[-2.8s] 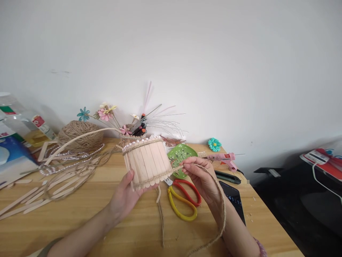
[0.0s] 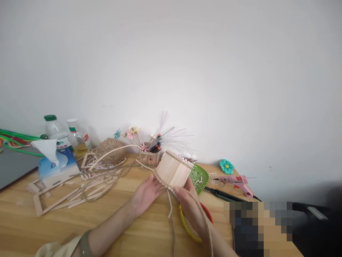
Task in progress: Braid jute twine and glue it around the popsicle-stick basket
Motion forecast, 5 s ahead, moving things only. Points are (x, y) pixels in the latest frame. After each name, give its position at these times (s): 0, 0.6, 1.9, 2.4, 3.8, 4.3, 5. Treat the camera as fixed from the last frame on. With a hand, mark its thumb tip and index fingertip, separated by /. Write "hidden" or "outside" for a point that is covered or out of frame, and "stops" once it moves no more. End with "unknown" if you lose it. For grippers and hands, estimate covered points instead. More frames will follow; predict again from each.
popsicle-stick basket with pearl rim: (174, 171) (172, 174) (172, 181) (172, 179) (139, 231) (136, 230) (131, 241)
braided jute twine: (201, 211) (196, 212) (192, 213) (195, 210) outside outside outside
left hand: (153, 171)/(165, 172) (153, 177)/(162, 171) (149, 173)/(159, 171) (146, 171)/(156, 170) (124, 256)/(142, 198) (126, 252)/(141, 193) outside/(125, 203)
right hand: (177, 186)/(182, 165) (172, 197)/(180, 169) (171, 207)/(167, 185) (175, 205)/(172, 181) outside/(153, 206) (165, 256)/(173, 256) outside

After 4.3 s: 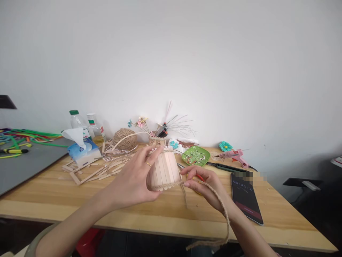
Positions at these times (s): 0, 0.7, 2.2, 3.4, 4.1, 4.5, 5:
popsicle-stick basket with pearl rim: (163, 169) (162, 170) (173, 176) (163, 168) (156, 169) (153, 171) (153, 170)
braided jute twine: (215, 193) (222, 198) (209, 218) (214, 208) (224, 206) (225, 208) (222, 202)
left hand: (157, 186)/(164, 145) (156, 186)/(158, 144) (169, 217)/(157, 165) (151, 182)/(160, 164) (133, 181)/(156, 161) (131, 180)/(152, 161) (131, 177)/(151, 159)
right hand: (184, 181)/(189, 184) (182, 176)/(191, 183) (194, 198)/(196, 206) (186, 179)/(189, 187) (188, 177)/(189, 182) (186, 181)/(189, 186) (184, 181)/(183, 179)

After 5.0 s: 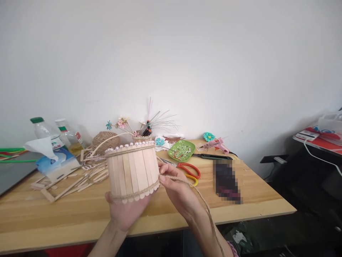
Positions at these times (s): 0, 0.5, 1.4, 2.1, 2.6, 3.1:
popsicle-stick basket with pearl rim: (133, 171) (150, 162) (139, 157) (135, 163) (128, 168) (120, 173)
braided jute twine: (197, 192) (181, 173) (171, 173) (160, 165) (153, 177) (151, 175)
left hand: (106, 184)/(130, 160) (128, 170)/(141, 160) (143, 164)/(136, 152) (126, 172)/(130, 157) unknown
right hand: (160, 178)/(161, 176) (165, 173)/(158, 156) (142, 173)/(154, 154) (160, 157)/(159, 163) (153, 172)/(152, 175) (156, 166)/(156, 172)

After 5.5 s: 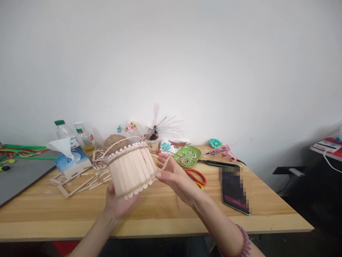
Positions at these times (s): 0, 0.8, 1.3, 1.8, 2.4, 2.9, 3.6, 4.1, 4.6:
popsicle-stick basket with pearl rim: hidden (153, 162) (147, 174) (148, 174) (147, 174) (147, 174) (148, 176) (145, 179) (142, 176)
braided jute twine: (159, 173) (165, 174) (158, 182) (159, 182) (159, 183) (151, 189) (139, 196) (174, 191) (165, 190)
right hand: (156, 174)/(158, 156) (158, 178)/(158, 156) (149, 195)/(151, 167) stops

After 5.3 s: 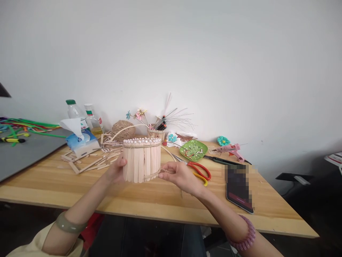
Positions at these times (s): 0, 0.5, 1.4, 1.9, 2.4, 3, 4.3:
popsicle-stick basket with pearl rim: (142, 161) (137, 154) (136, 153) (155, 162) (138, 151) (138, 149) (153, 150)
braided jute twine: (157, 174) (160, 172) (157, 174) (156, 189) (160, 172) (156, 173) (160, 166)
left hand: (128, 158)/(141, 148) (129, 160)/(136, 142) (140, 171)/(135, 155) (144, 171)/(148, 164) (150, 170)/(140, 152) (144, 155)/(136, 144) (150, 149)/(153, 143)
right hand: (157, 175)/(158, 176) (168, 173)/(167, 183) (160, 176)/(162, 186) (154, 189)/(162, 203) (158, 174)/(163, 173) (162, 176)/(164, 189) (163, 163)/(163, 165)

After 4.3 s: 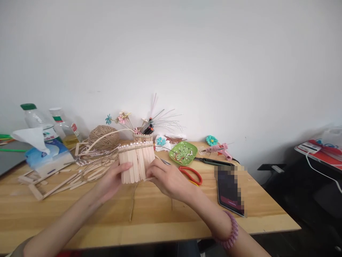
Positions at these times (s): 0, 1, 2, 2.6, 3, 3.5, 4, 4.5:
popsicle-stick basket with pearl rim: (137, 161) (142, 152) (143, 155) (149, 164) (148, 163) (146, 161) stops
braided jute twine: (145, 181) (149, 157) (148, 162) (156, 161) (156, 161) (154, 163) (154, 165) (156, 161)
left hand: (133, 160)/(137, 152) (137, 150)/(144, 149) (138, 151)/(144, 151) (141, 156)/(152, 162) (141, 156)/(152, 164) (139, 157)/(144, 158) (139, 156)/(138, 154) (139, 155)/(138, 155)
right hand: (148, 176)/(148, 178) (155, 151)/(155, 156) (150, 159)/(150, 159) (154, 163)/(155, 162) (153, 161)/(155, 163) (153, 161)/(153, 162) (154, 162)/(151, 164) (153, 158)/(153, 160)

